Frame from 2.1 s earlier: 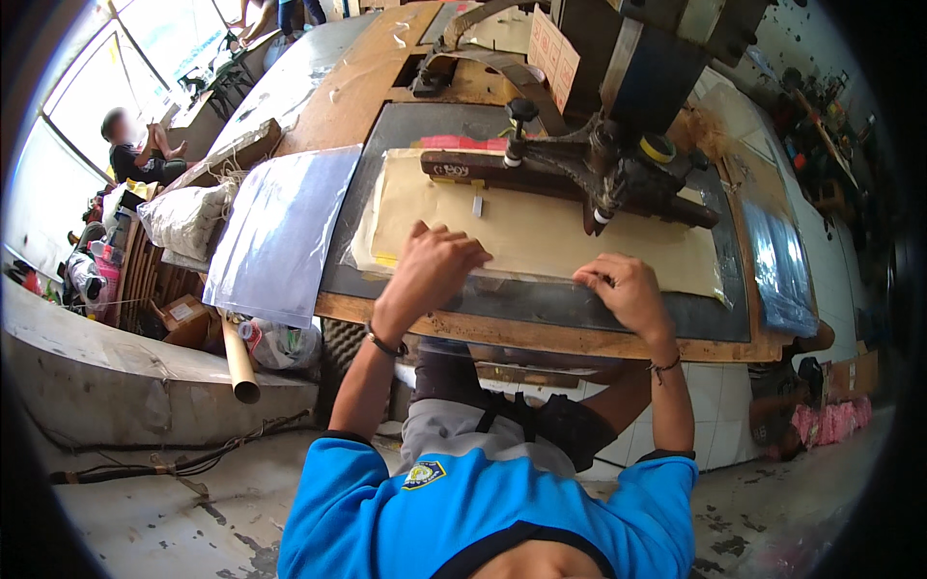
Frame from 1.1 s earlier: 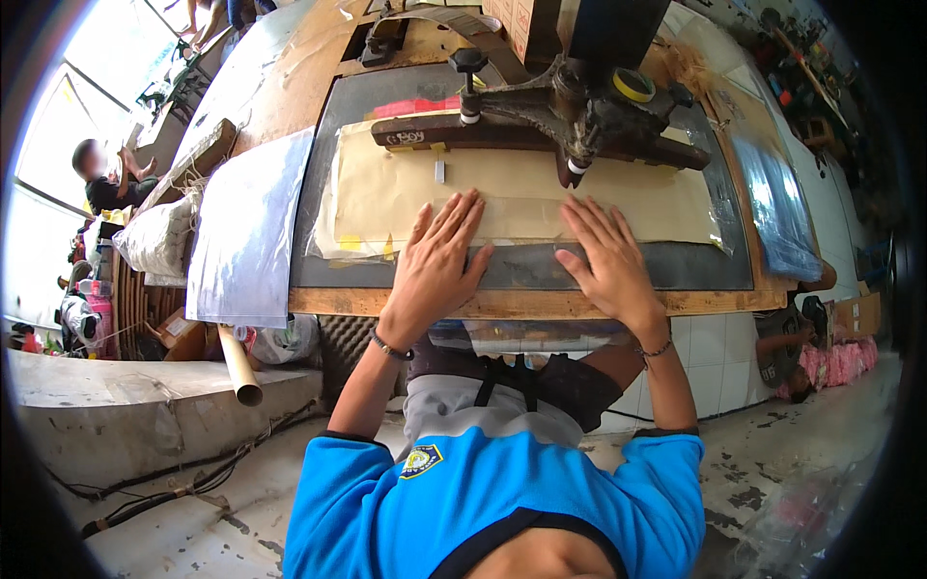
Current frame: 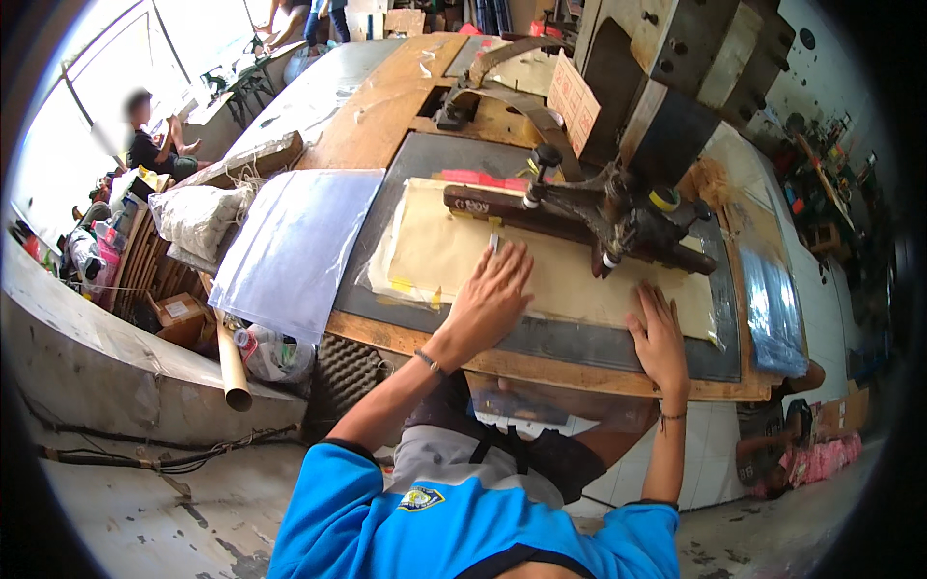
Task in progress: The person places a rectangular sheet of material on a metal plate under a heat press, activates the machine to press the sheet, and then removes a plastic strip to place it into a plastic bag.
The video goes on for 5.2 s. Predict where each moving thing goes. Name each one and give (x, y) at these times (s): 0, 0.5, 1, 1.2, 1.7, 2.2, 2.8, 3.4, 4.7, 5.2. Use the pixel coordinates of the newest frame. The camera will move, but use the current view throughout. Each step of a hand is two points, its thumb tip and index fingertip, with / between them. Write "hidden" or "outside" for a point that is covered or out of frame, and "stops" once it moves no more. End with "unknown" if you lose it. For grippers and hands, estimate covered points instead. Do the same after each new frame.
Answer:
left hand: (533, 300)/(526, 255) (513, 310)/(508, 266) (504, 310)/(499, 270) (501, 324)/(496, 285) (507, 310)/(500, 269) (505, 319)/(500, 280) (500, 318)/(497, 286) (494, 319)/(496, 289) (490, 318)/(494, 297) (488, 314)/(493, 294)
right hand: (628, 317)/(642, 285) (636, 326)/(646, 298) (633, 329)/(643, 299) (635, 337)/(645, 308) (640, 313)/(648, 288) (637, 330)/(646, 303) (654, 329)/(653, 311) stops

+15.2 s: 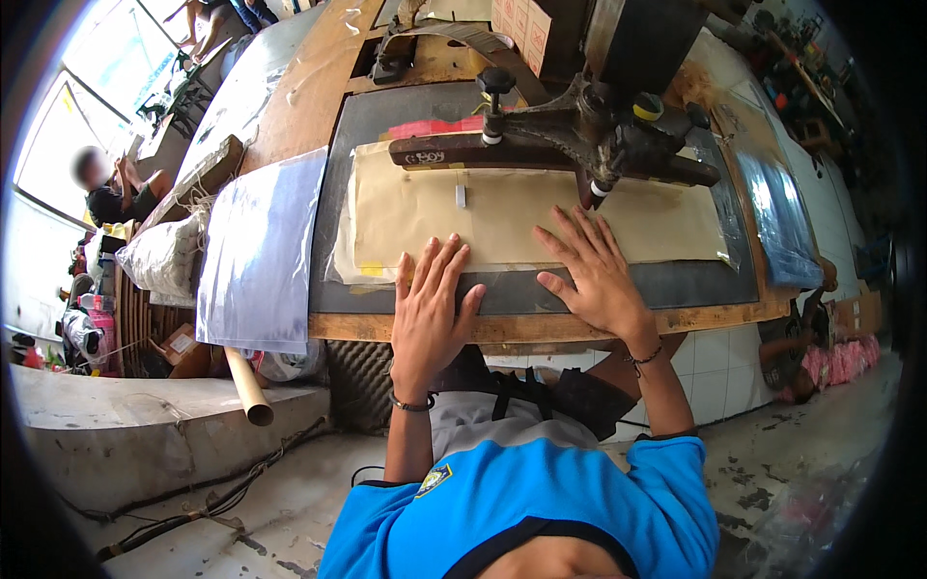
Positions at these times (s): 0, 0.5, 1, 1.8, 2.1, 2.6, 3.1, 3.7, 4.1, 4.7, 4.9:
clear plastic sheet: (524, 289) (543, 302) (527, 315) (549, 299) (557, 295) (559, 292) (574, 302) (567, 297) (597, 214) (580, 141) (597, 132)
left hand: (482, 288)/(464, 247) (490, 299)/(487, 261) (511, 309)/(528, 277) (535, 288)/(554, 250) (532, 290)/(551, 253) (535, 277)/(549, 237) (548, 303)/(534, 257) (555, 270)/(546, 238) (582, 27)/(565, 37) (581, 32)/(574, 41) (591, 50)/(579, 59)
right hand: (538, 283)/(541, 228) (624, 323)/(633, 325) (538, 351)/(541, 284) (568, 335)/(570, 265) (583, 336)/(580, 273) (583, 304)/(578, 251) (612, 308)/(630, 254) (581, 265)/(590, 252) (635, 110)/(630, 97) (595, 51)/(594, 50) (624, 38)/(619, 43)

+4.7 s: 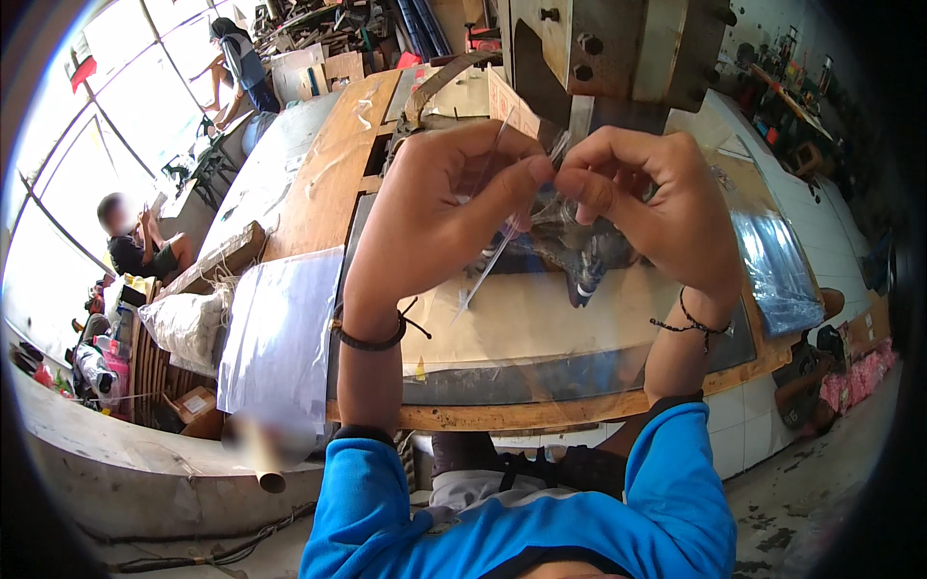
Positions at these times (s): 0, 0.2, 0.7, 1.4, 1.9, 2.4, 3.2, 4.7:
clear plastic sheet: (547, 268) (561, 258) (630, 211) (651, 189) (641, 168) (652, 172) (615, 260) (571, 284)
left hand: (544, 172)/(542, 174) (554, 187)/(548, 188) (529, 233)/(521, 225) (465, 198)/(470, 195) (475, 182)/(478, 178) (496, 128)/(497, 139) (610, 236)/(611, 139) (581, 187)/(580, 170)
right hand: (558, 185)/(561, 177) (582, 169)/(583, 167) (715, 101)/(702, 101) (799, 111)/(784, 102) (804, 110)/(789, 104) (808, 116)/(795, 104) (638, 145)/(631, 125) (614, 174)/(603, 181)

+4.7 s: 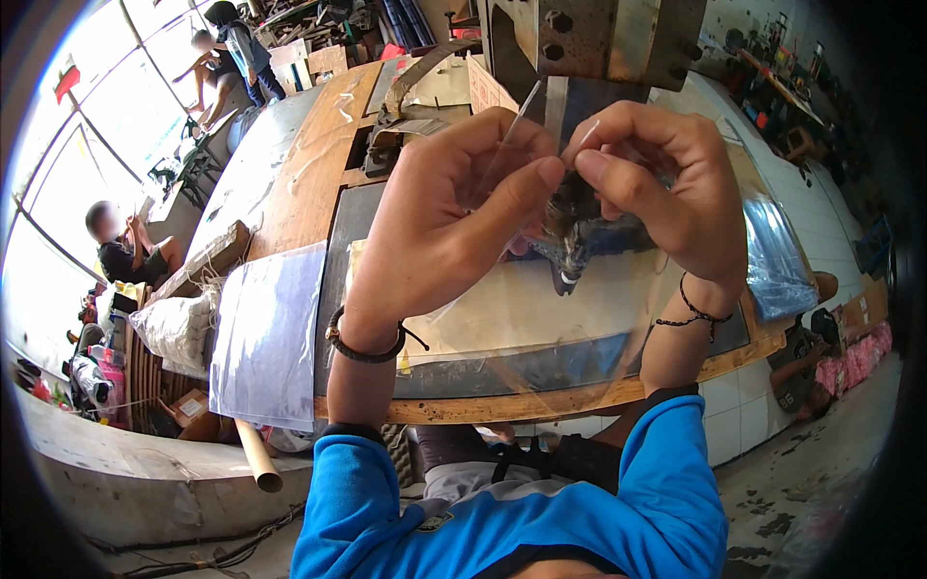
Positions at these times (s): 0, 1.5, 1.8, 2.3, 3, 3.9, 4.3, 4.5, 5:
clear plastic sheet: (547, 275) (553, 261) (568, 258) (597, 240) (629, 213) (633, 185) (630, 166) (628, 165) (617, 164)
left hand: (553, 172)/(554, 155) (561, 176)/(550, 158) (564, 187)/(556, 170) (563, 193)/(555, 172) (557, 205)/(544, 204) (485, 169)/(482, 165) (476, 110)/(493, 105) (466, 116)/(488, 112) (440, 100)/(461, 136)
right hand: (590, 158)/(580, 166) (574, 164)/(573, 167) (600, 149)/(592, 156) (665, 103)/(640, 107) (761, 82)/(739, 64) (805, 98)/(792, 78) (807, 95)/(791, 76) (804, 89)/(787, 71) (789, 82)/(772, 65)

